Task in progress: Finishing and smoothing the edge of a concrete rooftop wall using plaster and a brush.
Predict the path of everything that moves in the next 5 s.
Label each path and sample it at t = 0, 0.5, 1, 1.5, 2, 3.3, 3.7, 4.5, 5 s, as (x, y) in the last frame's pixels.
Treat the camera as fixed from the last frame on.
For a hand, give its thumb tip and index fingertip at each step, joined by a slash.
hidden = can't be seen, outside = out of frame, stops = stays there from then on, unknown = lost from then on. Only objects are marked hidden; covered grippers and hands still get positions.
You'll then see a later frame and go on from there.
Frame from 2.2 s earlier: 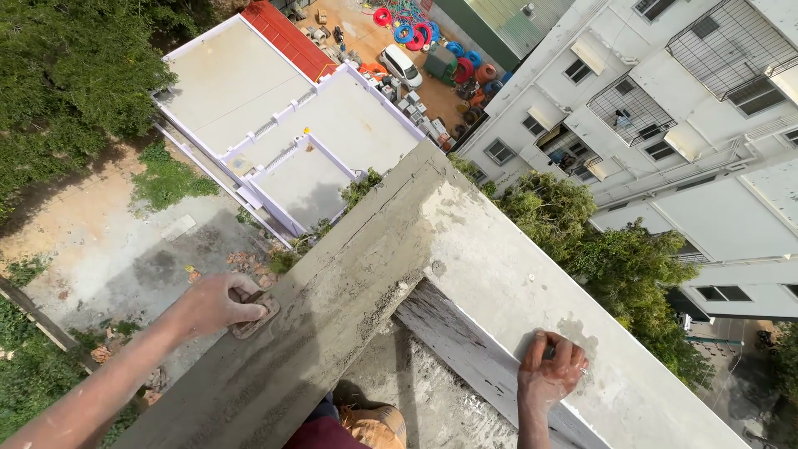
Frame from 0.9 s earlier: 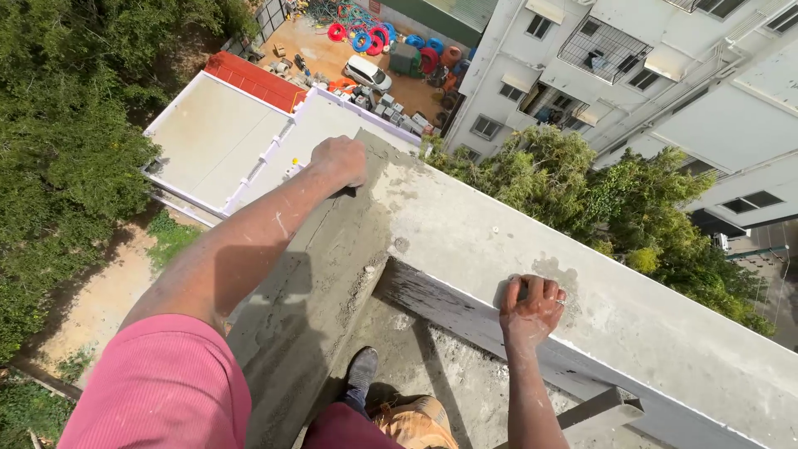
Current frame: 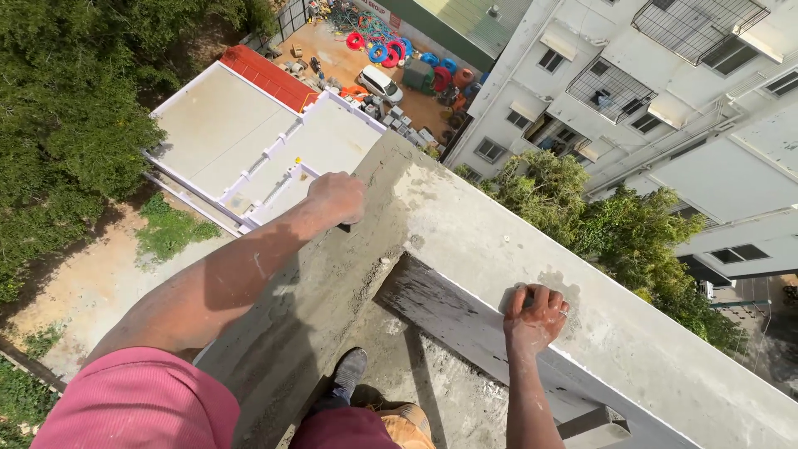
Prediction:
small rectangular hand float: (345, 224) (318, 172) (339, 187) (338, 197) (259, 248) (294, 260) (211, 283) (370, 153) (374, 158)
left hand: (343, 215)/(345, 210) (325, 167)/(320, 164) (344, 181)/(339, 176) (343, 194)/(338, 188) (266, 248)/(262, 244) (293, 259)/(286, 254) (212, 282)/(210, 276) (375, 146)/(367, 143) (376, 155)/(368, 150)

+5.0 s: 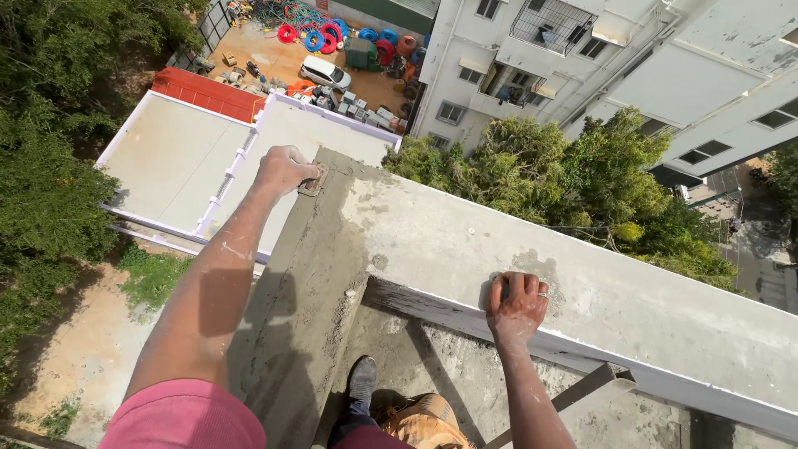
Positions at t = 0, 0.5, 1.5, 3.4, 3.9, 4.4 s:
small rectangular hand float: (313, 180) (300, 214) (218, 415) hidden hidden outside
left hand: (314, 176)/(305, 173) (300, 212)/(291, 205) (217, 415)/(211, 407) unknown
right hand: (499, 287)/(507, 278) (499, 292)/(507, 280) (502, 283)/(509, 278) outside outside outside

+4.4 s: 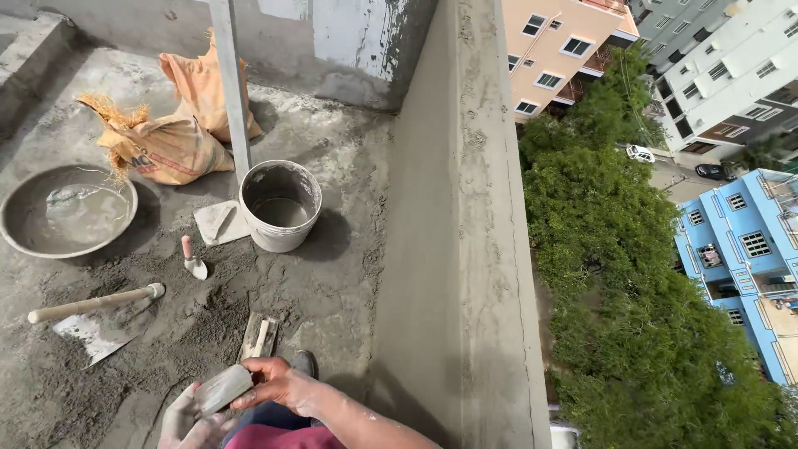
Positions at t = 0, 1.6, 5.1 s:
small rectangular hand float: (223, 389) (257, 247) hidden
white plastic bucket: (281, 206) (292, 221) hidden
wide paint brush: hidden (288, 217) outside
left hand: (212, 401)/(204, 375) (246, 239)/(246, 240) unknown
right hand: (241, 403)/(230, 381) (351, 298)/(353, 299) outside

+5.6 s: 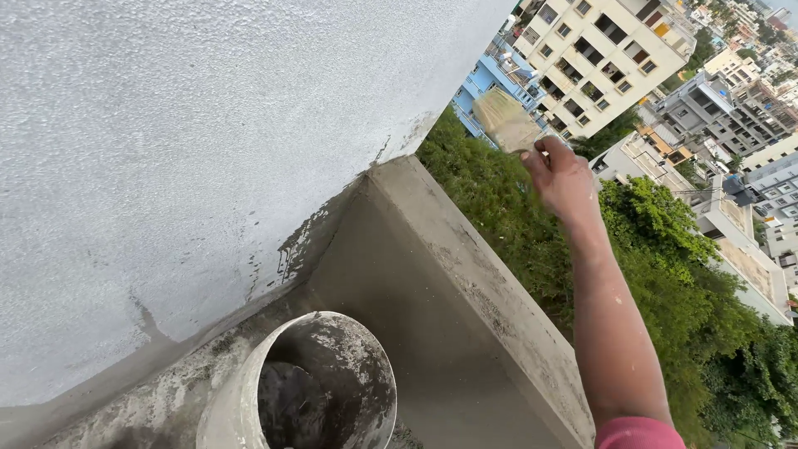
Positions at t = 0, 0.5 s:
wide paint brush: (514, 128) (540, 182)
right hand: (518, 164)/(527, 163) (549, 212)/(557, 219)

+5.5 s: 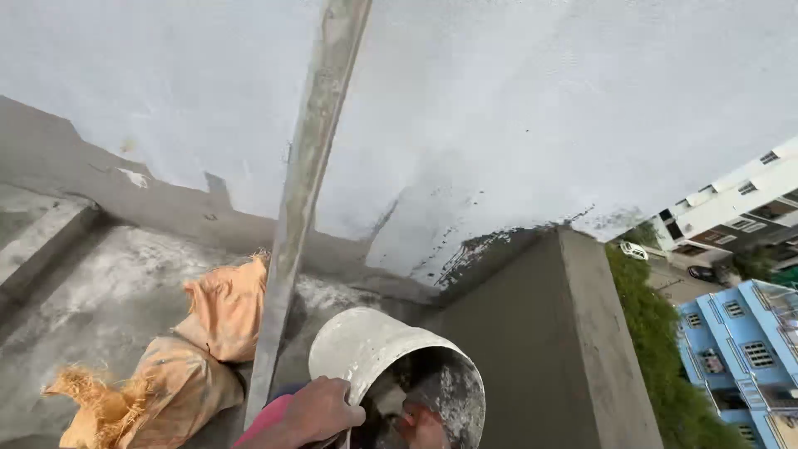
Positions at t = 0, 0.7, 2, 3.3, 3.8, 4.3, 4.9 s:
white plastic bucket: (397, 378) (382, 420) outside hidden hidden outside outside
wide paint brush: (389, 399) outside outside outside hidden outside outside
left hand: (355, 414)/(342, 403) (332, 419)/(323, 409) outside unknown
right hand: (405, 420)/(412, 419) outside outside outside outside outside outside

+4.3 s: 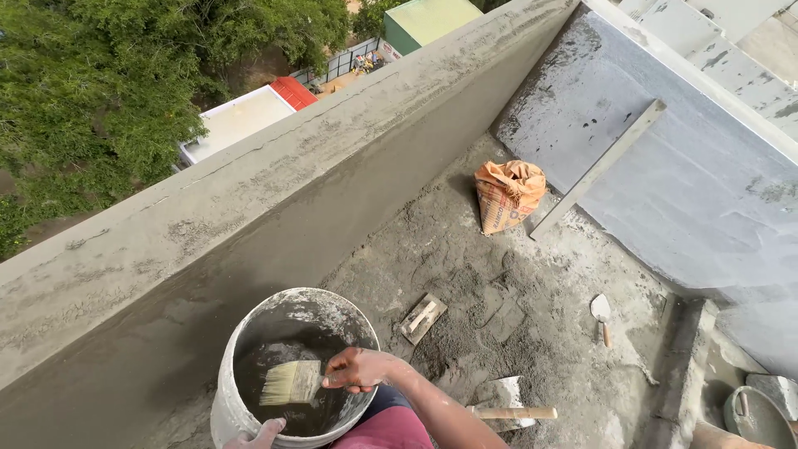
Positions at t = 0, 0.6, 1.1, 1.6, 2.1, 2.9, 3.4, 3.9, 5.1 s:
white plastic bucket: (297, 369) (372, 314) (409, 269) (394, 271) (387, 271) (393, 270) (394, 266) (407, 243) hidden
wide paint brush: (305, 382) (408, 296) (472, 242) (408, 173) (544, 140) (380, 281) (427, 258) (576, 117) (648, 109)
left hand: (278, 419)/(269, 426) (352, 347)/(343, 340) (394, 290)/(386, 297) (379, 296)/(374, 302) (367, 300)/(363, 302) (356, 302)/(369, 295) (366, 296)/(369, 295) (392, 270)/(395, 264) unknown
right hand: (323, 380)/(331, 384) (378, 343)/(375, 338) (482, 261)/(479, 263) (419, 182)/(422, 192) (521, 140)/(513, 151) (398, 298)/(398, 294) (437, 270)/(442, 271) (545, 120)/(538, 128) (618, 119)/(608, 129)

